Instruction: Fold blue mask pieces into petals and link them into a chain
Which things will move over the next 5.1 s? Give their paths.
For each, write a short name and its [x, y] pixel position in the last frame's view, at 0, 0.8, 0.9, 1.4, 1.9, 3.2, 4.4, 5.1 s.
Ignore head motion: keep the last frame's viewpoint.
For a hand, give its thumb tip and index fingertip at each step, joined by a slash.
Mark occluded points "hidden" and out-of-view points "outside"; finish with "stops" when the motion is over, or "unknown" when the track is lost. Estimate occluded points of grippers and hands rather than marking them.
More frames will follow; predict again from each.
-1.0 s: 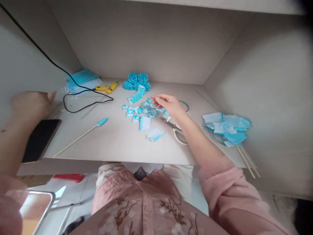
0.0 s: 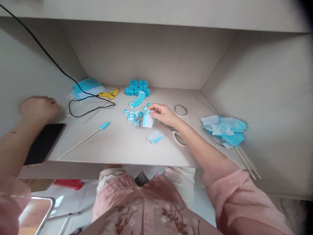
blue and white mask piece: [148, 119] [152, 120] [153, 119] [145, 104] [145, 107] [148, 107] [149, 108] [152, 117]
right hand: [150, 115]/[148, 113] [154, 115]/[149, 106] [154, 115]/[150, 106] [156, 114]/[149, 103] [151, 116]/[149, 118] [150, 112]/[148, 109] [150, 112]/[152, 112] [152, 113]/[152, 111]

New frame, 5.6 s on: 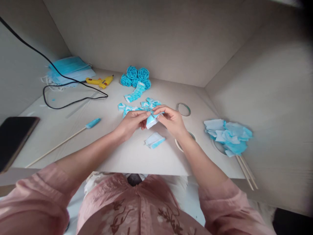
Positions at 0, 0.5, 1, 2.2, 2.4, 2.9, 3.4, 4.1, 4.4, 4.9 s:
blue and white mask piece: [152, 120] [151, 118] [152, 117] [154, 116] [155, 111] [155, 113] [151, 110] [152, 107] [153, 108] [154, 111]
right hand: [156, 116]/[154, 116] [158, 110]/[154, 115] [150, 118]/[152, 121] [150, 119]/[150, 118] [153, 114]/[156, 118] [156, 110]/[160, 119] [154, 117]/[157, 107] [156, 112]/[156, 114] [156, 111]/[157, 114] [154, 113]/[153, 104]

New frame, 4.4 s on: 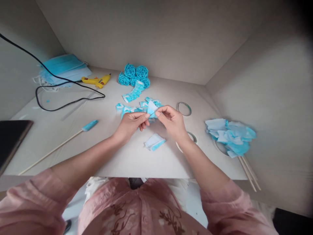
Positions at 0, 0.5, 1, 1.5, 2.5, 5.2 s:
blue and white mask piece: [152, 109] [153, 112] [155, 114] [153, 116] [153, 115] [156, 113]
left hand: [152, 115]/[149, 124] [151, 118]/[147, 126] [148, 112]/[149, 116] [150, 116]/[149, 121] [149, 110]/[147, 118] unknown
right hand: [155, 112]/[156, 115] [153, 115]/[152, 105] [154, 114]/[155, 102] [153, 115]/[153, 103] [154, 114]/[154, 102] [158, 111]/[157, 102]

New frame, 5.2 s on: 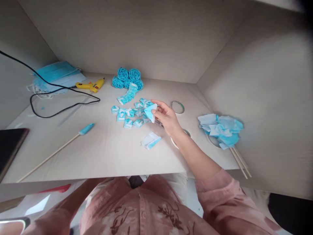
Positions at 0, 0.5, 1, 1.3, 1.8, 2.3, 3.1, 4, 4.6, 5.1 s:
blue and white mask piece: [151, 112] [151, 112] [149, 113] [148, 114] [150, 112] [145, 116] [143, 112] [146, 115] stops
right hand: [152, 111]/[150, 102] [152, 110]/[151, 102] [149, 112]/[149, 102] [148, 113]/[148, 100] [150, 111]/[150, 99] [149, 112]/[147, 103] [148, 114]/[149, 113] [149, 115]/[149, 117] [147, 113]/[149, 114] [145, 115]/[149, 120]

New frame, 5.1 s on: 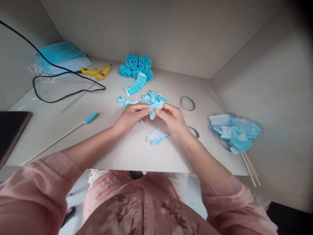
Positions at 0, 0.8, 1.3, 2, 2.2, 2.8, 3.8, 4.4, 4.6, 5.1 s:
left hand: [155, 109]/[155, 112] [156, 109]/[149, 116] [154, 106]/[148, 113] [156, 108]/[151, 115] [158, 110]/[151, 115] [156, 116]/[150, 121] [156, 112]/[152, 115] [153, 109]/[150, 112] stops
right hand: [154, 109]/[157, 115] [160, 106]/[158, 105] [153, 113]/[151, 114] [154, 110]/[157, 103] [154, 110]/[155, 99] [153, 112]/[151, 106] [161, 110]/[150, 110] [161, 106]/[155, 97] [153, 112]/[152, 107] [155, 110]/[156, 111]

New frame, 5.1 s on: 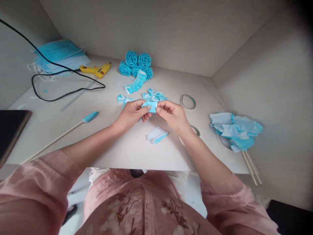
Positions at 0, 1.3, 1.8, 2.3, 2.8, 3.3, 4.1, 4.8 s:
blue and white mask piece: [151, 106] [146, 103] [148, 104] [147, 106] [151, 109] [153, 113] [154, 116] [153, 113]
small piece of white tape: hidden [172, 118] [170, 115] [170, 116] [175, 114] [161, 107] [156, 113] [155, 111]
left hand: [154, 107]/[150, 112] [148, 103]/[146, 104] [151, 106]/[148, 106] [149, 106]/[147, 106] [153, 110]/[150, 112] [156, 114]/[153, 116] stops
right hand: [155, 109]/[156, 110] [176, 117]/[174, 118] [175, 114]/[173, 116] [174, 113]/[173, 119] [178, 112]/[176, 115] [165, 107]/[164, 108] [160, 115]/[158, 117] [158, 116]/[155, 117]

